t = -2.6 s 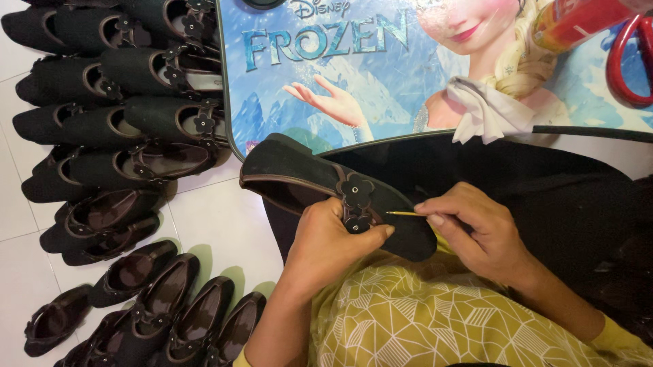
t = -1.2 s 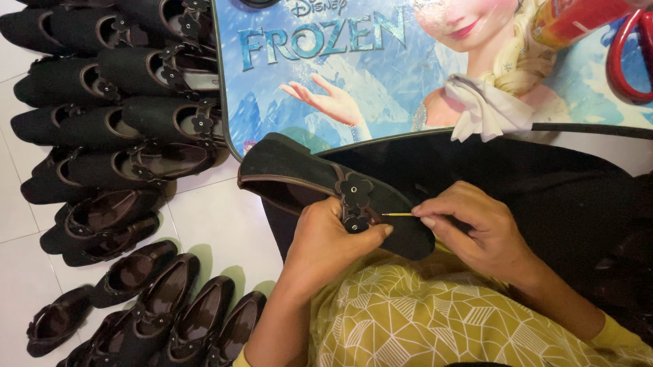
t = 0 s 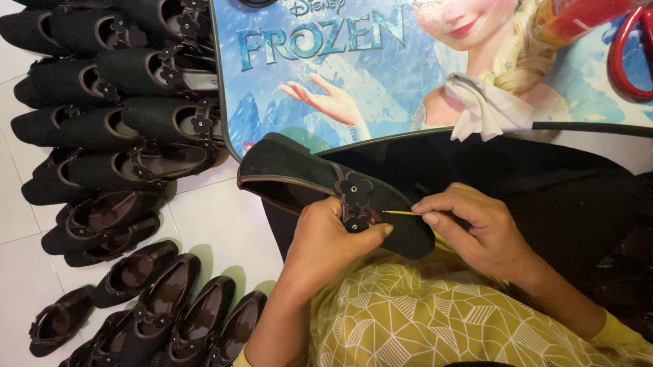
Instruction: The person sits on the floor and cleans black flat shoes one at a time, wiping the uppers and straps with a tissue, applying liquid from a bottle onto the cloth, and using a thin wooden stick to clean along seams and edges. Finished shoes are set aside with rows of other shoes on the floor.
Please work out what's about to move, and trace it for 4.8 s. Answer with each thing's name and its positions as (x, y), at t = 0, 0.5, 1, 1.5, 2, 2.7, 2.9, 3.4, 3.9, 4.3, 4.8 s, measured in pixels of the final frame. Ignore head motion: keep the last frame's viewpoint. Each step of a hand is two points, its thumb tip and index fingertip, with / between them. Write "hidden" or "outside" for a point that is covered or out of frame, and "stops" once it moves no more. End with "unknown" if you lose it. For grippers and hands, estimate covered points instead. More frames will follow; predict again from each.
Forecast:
black flat shoe with flower strap: (340, 189) (340, 189) (340, 190) (340, 190) (341, 189) (351, 170) stops
thin wooden stick: (406, 213) (407, 213) (410, 216) (406, 216) (449, 166) (403, 174) (398, 173) (395, 176) stops
left hand: (384, 231)/(374, 227) (384, 231)/(374, 225) (384, 232)/(373, 229) (384, 232)/(373, 229) (379, 204)/(373, 200) (377, 183)/(375, 176) stops
right hand: (430, 219)/(423, 209) (430, 219)/(425, 208) (432, 214)/(423, 210) (428, 223)/(424, 214) (463, 185)/(457, 170) (422, 188)/(421, 177) (414, 187)/(414, 175) (416, 187)/(410, 176) (412, 189)/(413, 176) stops

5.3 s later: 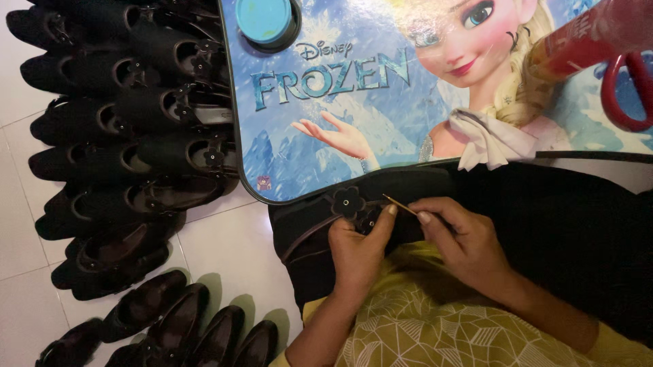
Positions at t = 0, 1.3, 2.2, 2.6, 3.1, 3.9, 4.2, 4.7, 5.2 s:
black flat shoe with flower strap: (363, 200) (365, 200) (365, 201) (365, 200) (365, 201) (363, 204) (362, 185) (355, 160) (358, 159)
thin wooden stick: (405, 207) (405, 208) (410, 206) (411, 203) (415, 201) (439, 193) (508, 124) (497, 112) (497, 112)
white wiping cloth: (489, 140) (489, 140) (489, 140) (489, 140) (489, 140) (489, 140) (489, 140) (449, 138) (440, 151)
left hand: (392, 210)/(391, 205) (394, 210)/(391, 204) (393, 211)/(392, 205) (393, 210)/(391, 204) (395, 211)/(394, 204) (389, 211)/(384, 196) (350, 200)/(356, 180) (336, 169)/(348, 149) (346, 167)/(356, 146)
right hand: (425, 218)/(416, 208) (421, 222)/(420, 210) (424, 220)/(423, 208) (426, 217)/(420, 209) (434, 213)/(425, 209) (456, 205)/(458, 194) (511, 140)/(519, 131) (455, 125)/(453, 110) (442, 154)/(435, 138)

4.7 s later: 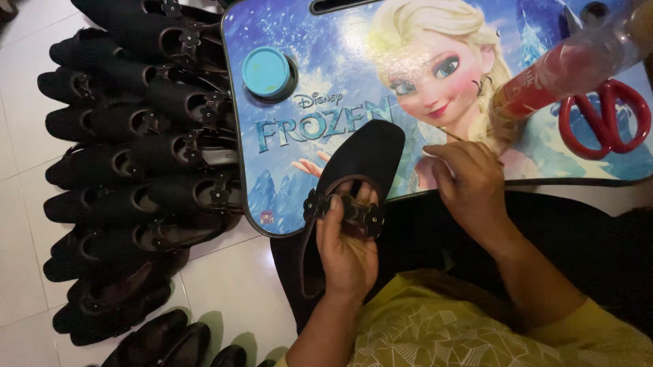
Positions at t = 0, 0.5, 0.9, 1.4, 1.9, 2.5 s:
black flat shoe with flower strap: (348, 193) (351, 192) (348, 194) (352, 201) (369, 212) (379, 205)
white wiping cloth: (428, 171) (419, 182) (409, 200) (427, 199) (420, 215) (406, 219)
left hand: (331, 202)/(341, 184) (340, 199)/(348, 181) (340, 201)/(347, 184) (365, 205)/(368, 187) (405, 218)/(405, 201) (424, 216)/(419, 197)
right hand: (433, 159)/(429, 147) (423, 185)/(415, 172) (415, 206)/(411, 194) (432, 196)/(431, 184) (425, 209)/(424, 196) (421, 233)/(415, 222)

